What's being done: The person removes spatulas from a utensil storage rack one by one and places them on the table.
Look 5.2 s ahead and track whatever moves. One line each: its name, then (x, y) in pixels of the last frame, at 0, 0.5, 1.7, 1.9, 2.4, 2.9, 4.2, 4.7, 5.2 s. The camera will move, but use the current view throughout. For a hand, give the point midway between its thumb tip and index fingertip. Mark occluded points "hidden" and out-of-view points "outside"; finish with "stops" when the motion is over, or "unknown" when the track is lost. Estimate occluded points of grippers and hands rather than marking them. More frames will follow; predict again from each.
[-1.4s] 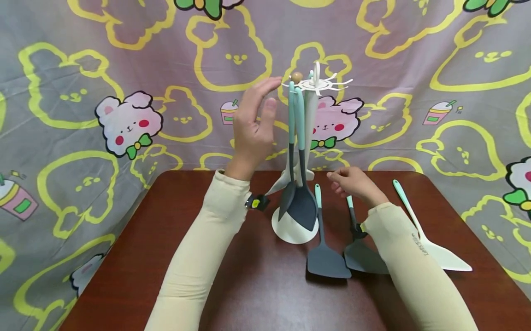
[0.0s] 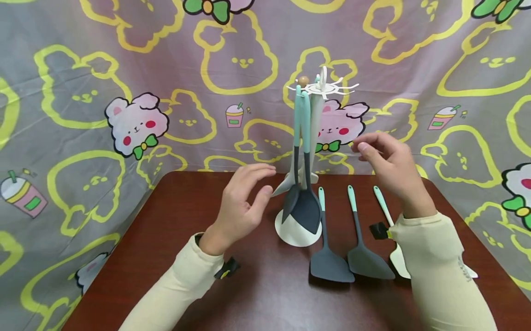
left hand: (273, 179) (270, 185) (271, 190) (274, 191) (271, 191) (277, 193) (292, 189) (300, 180) (306, 164)
right hand: (356, 144) (363, 85) (326, 89) (326, 89) (333, 89) (338, 91) stops

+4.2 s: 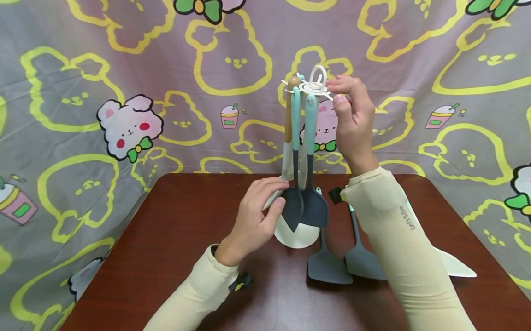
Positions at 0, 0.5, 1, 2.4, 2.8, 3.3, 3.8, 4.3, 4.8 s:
gray spatula with mint handle: (310, 165) (310, 165) (310, 165) (313, 166) (309, 168) (308, 170) (312, 174) stops
left hand: (287, 193) (294, 182) (300, 167) (314, 163) (309, 165) (306, 167) (309, 173) stops

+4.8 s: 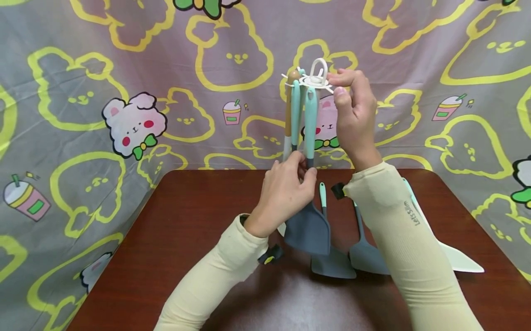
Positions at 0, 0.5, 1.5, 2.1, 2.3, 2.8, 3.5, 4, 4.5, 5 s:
gray spatula with mint handle: (310, 169) (307, 166) (302, 165) (302, 165) (301, 165) (299, 164) (296, 165) (283, 164) (264, 169) (232, 167)
left hand: (312, 170) (312, 164) (306, 164) (307, 164) (305, 163) (304, 161) (301, 162) (289, 163) (268, 165) (235, 164)

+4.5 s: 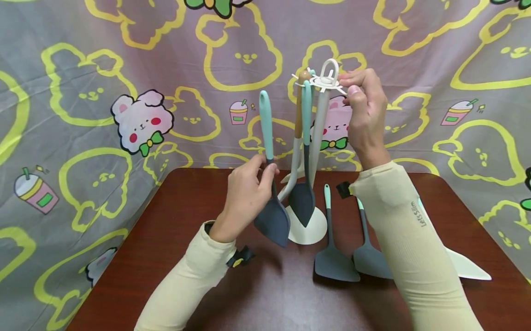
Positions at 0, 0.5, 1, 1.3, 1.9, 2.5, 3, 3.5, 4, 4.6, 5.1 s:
gray spatula with mint handle: (270, 169) (238, 166) (214, 169) (198, 180) (175, 197) (165, 211) (165, 217) (164, 219) (165, 220) (164, 221) (162, 223)
left hand: (274, 166) (241, 163) (215, 166) (199, 174) (175, 189) (166, 201) (168, 203) (168, 206) (168, 208) (166, 213) (167, 214)

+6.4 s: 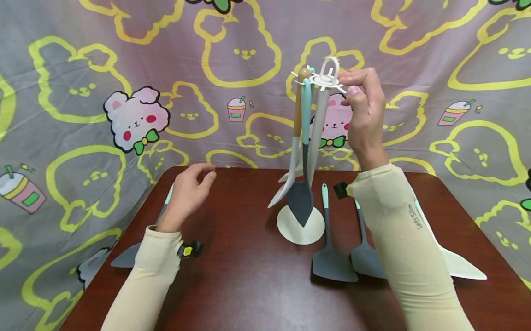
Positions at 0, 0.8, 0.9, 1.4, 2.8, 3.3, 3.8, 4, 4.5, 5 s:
left hand: (213, 171) (236, 171) (237, 171) (243, 174) (293, 164) (307, 154) (308, 157) (308, 159) (308, 162) (309, 157)

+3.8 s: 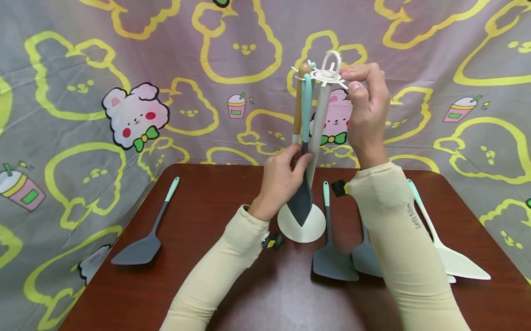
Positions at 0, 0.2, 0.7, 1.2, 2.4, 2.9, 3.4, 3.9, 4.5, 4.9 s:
gray spatula with mint handle: (304, 155) (304, 155) (303, 157) (304, 159) (300, 159) (298, 159) (297, 160) (297, 159) (295, 159) (292, 158)

